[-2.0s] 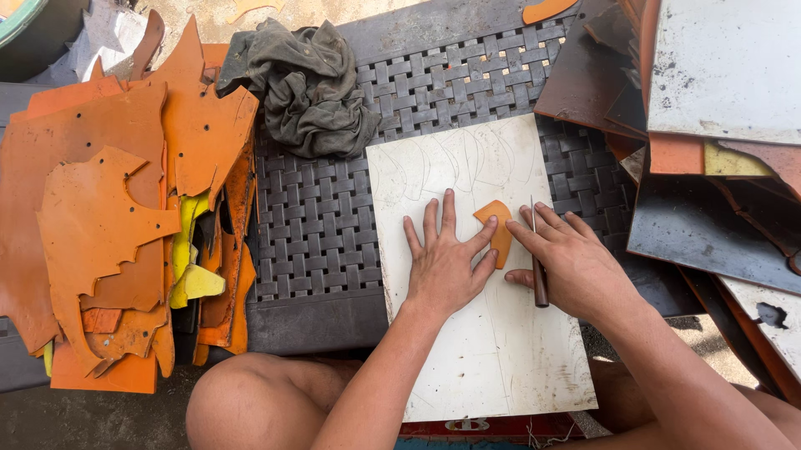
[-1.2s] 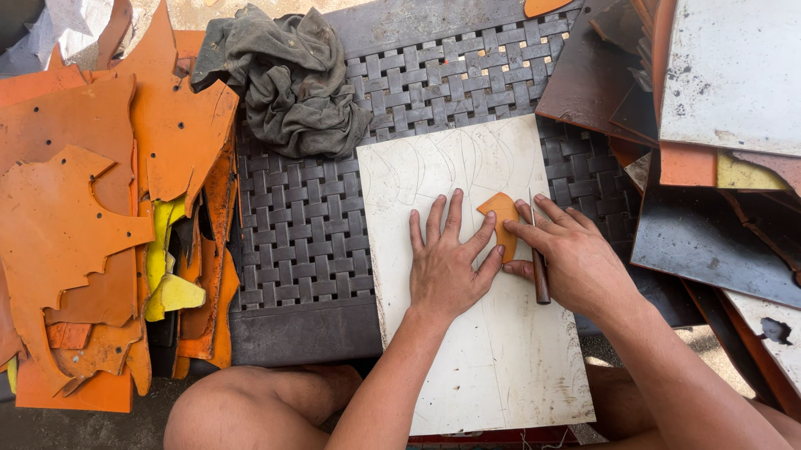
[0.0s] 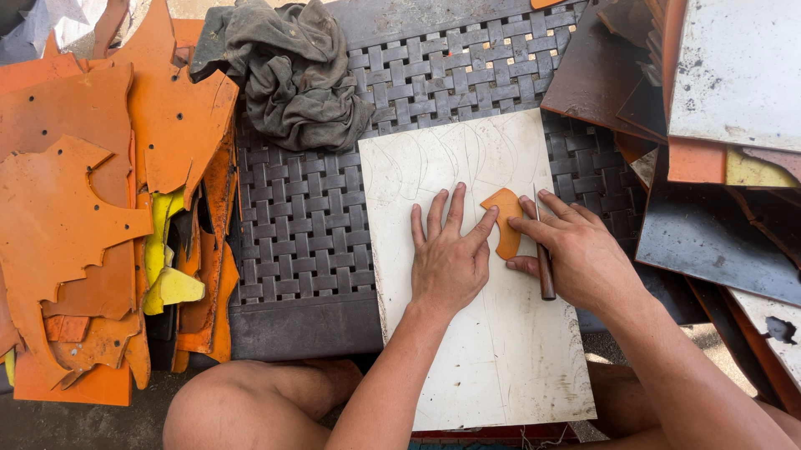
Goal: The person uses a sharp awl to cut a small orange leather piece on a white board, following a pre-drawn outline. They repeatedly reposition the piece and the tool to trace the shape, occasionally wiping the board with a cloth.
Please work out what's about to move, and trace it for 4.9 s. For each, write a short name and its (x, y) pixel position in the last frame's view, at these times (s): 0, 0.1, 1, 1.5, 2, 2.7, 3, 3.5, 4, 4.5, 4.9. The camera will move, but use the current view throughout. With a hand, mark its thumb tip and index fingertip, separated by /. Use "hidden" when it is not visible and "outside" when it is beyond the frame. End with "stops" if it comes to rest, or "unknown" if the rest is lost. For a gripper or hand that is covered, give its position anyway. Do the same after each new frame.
wooden-handled awl: (543, 255) (543, 255) (540, 254) (594, 177) (573, 161) (558, 236) stops
right hand: (508, 269)/(515, 223) (507, 269)/(515, 223) (506, 268)/(515, 222) (552, 156)/(539, 171) (532, 145)/(527, 156) (509, 262)/(531, 222) (507, 264)/(531, 228) stops

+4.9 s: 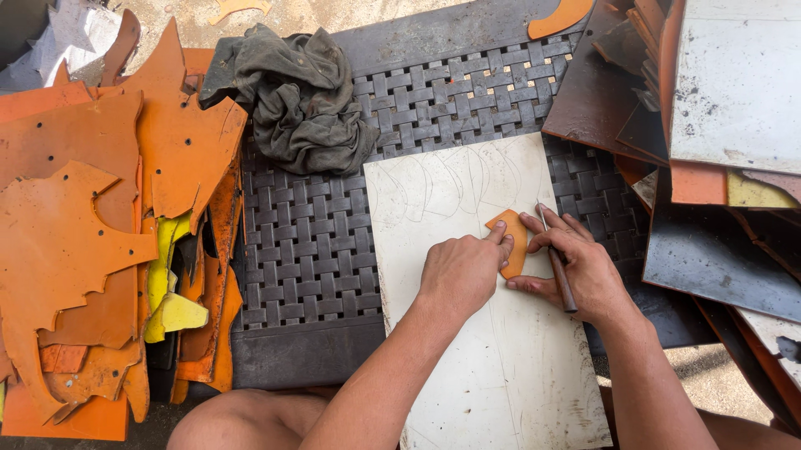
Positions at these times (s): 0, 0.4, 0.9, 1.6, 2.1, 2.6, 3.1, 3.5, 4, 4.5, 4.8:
wooden-handled awl: (557, 262) (558, 263) (560, 263) (574, 170) (585, 213) (582, 316) (526, 349) (545, 344) (578, 182) (503, 206) (485, 210)
small curved orange template piece: (514, 239) (515, 239) (516, 239) (515, 235) (515, 236) (514, 228) (510, 231) (507, 234) (503, 237) (504, 260) (505, 261)
left hand: (490, 256)/(509, 229) (487, 250)/(509, 228) (496, 255)/(507, 224) (491, 261)/(500, 221) (491, 264)/(498, 224) (495, 266)/(492, 265) (515, 252)/(513, 254) (510, 262)/(512, 254) (537, 278)/(518, 265) stops
right hand: (509, 290)/(533, 257) (510, 289)/(534, 257) (513, 289)/(535, 258) (540, 155)/(533, 190) (549, 187)/(538, 215) (556, 275)/(536, 290) (502, 316)/(507, 300) (518, 308)/(520, 303) (521, 171)/(516, 197) (471, 221)/(494, 242) (464, 225)/(495, 236)

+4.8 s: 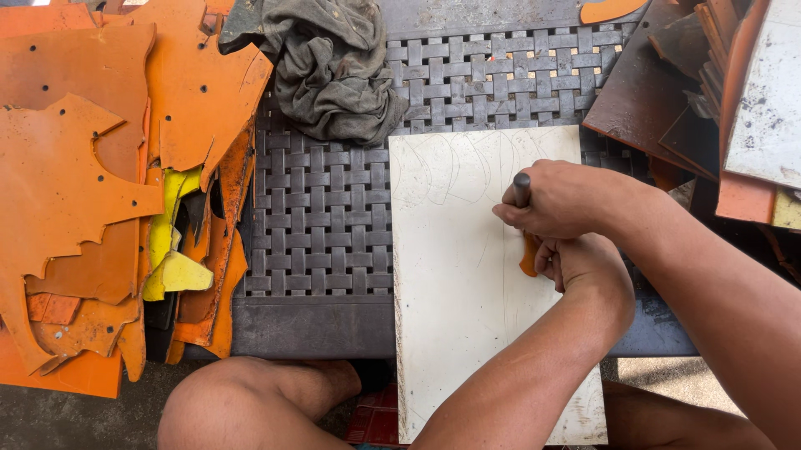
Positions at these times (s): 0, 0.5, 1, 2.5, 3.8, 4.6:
wooden-handled awl: (522, 200) (561, 158) (553, 159) (585, 322) (567, 289) (566, 288)
small curved orange template piece: (529, 254) (528, 239) (529, 238) (473, 296) (544, 243) (543, 241)
left hand: (556, 278)/(546, 261) (555, 280)/(545, 265) (549, 282)/(538, 267) (466, 317)/(455, 279) (537, 258)/(539, 233) (532, 254)/(537, 230)
right hand: (498, 214)/(527, 228) (522, 155)/(526, 187) (516, 158)/(528, 185) (543, 317)/(554, 278) (538, 287)/(546, 259) (537, 285)/(545, 260)

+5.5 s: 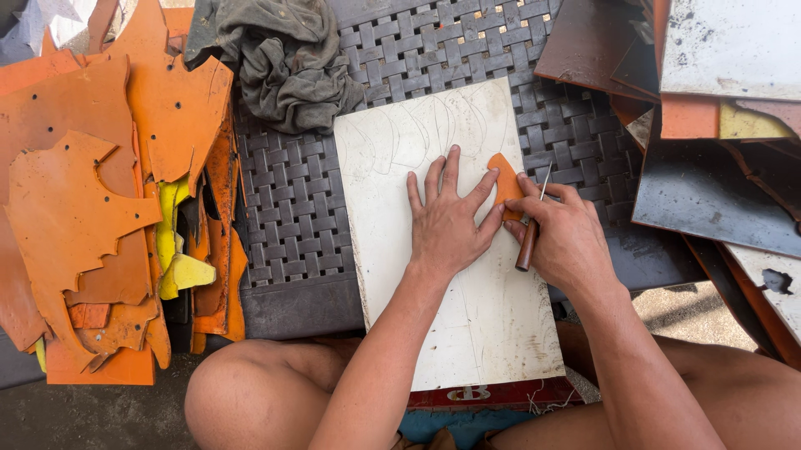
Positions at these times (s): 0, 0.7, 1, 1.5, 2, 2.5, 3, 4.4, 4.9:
wooden-handled awl: (532, 228) (578, 130) (576, 130) (572, 185) (569, 260) (546, 260) (577, 262) (456, 168) (493, 104)
small curved orange template piece: (506, 185) (515, 186) (515, 186) (513, 187) (512, 186) (519, 216) hidden (499, 201) (500, 196)
left hand: (495, 209)/(498, 177) (491, 199)/(500, 160) (489, 199)/(501, 156) (496, 191)/(494, 164) (489, 202)/(488, 192) (499, 197)/(501, 195) (503, 196)/(505, 200) (535, 238)/(530, 234) (524, 234)/(515, 226)
right hand: (506, 228)/(512, 209) (547, 103)/(527, 136) (545, 109)/(530, 140) (541, 158)/(531, 181) (553, 222)/(528, 235) (516, 225)/(509, 242) (559, 214)/(559, 249) (447, 164)/(474, 162) (462, 124)/(486, 145)

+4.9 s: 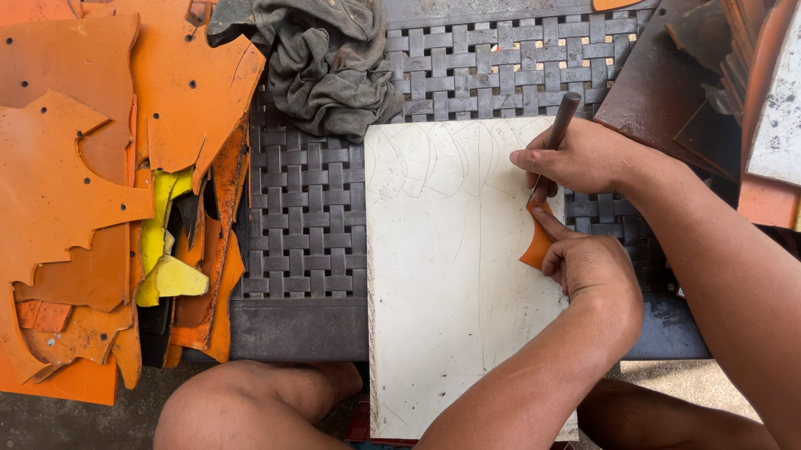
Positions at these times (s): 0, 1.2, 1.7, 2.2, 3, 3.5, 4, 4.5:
wooden-handled awl: (553, 141) (697, 402) (561, 416) (508, 425) (458, 340) (455, 340) (473, 347) (458, 338)
small curved orange template piece: (539, 240) (423, 355) (395, 352) (423, 354) (426, 309) (412, 306) (425, 318) (424, 305)
white board with traced outlines: (469, 275) (469, 275) (487, 292) (499, 274) (498, 263) stops
left hand: (560, 287)/(551, 276) (432, 406)/(418, 358) (409, 394)/(388, 352) (382, 350)/(403, 323) (423, 332)/(415, 288) (428, 339)/(390, 284) (409, 355)/(412, 308) (421, 343)/(413, 296)
right hand: (515, 156)/(533, 182) (647, 368)/(635, 343) (528, 409)/(546, 356) outside/(468, 381) (426, 362)/(435, 298) (427, 368)/(423, 311) (443, 369)/(443, 316) (430, 354)/(431, 310)

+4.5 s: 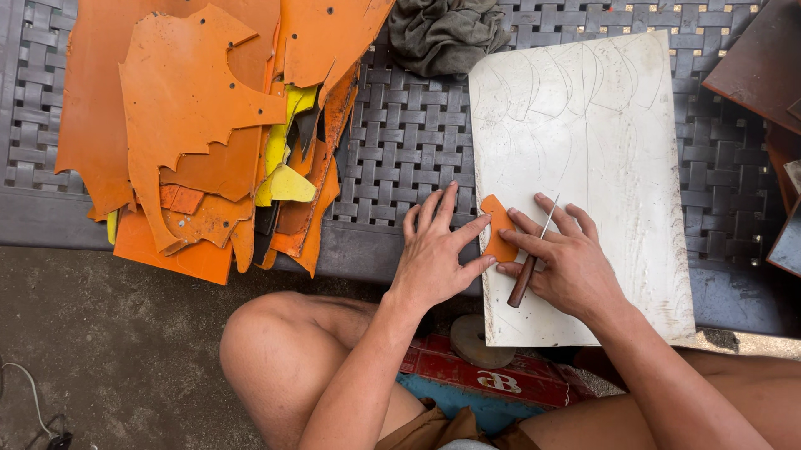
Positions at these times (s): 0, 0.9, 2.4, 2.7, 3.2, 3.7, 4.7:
wooden-handled awl: (529, 262) (530, 261) (530, 261) (530, 259) (528, 258) (570, 186) (556, 279)
left hand: (492, 264)/(489, 222) (485, 248)/(490, 220) (463, 237)/(493, 220) (492, 250)/(492, 219) (487, 247)/(496, 219) (485, 250)/(484, 238) (487, 247)/(481, 243)
right hand: (500, 275)/(504, 236) (499, 274)/(505, 237) (499, 276)/(507, 238) (498, 275)/(509, 239) (499, 273)/(504, 235) (540, 168)/(521, 190) (535, 245)/(528, 263)

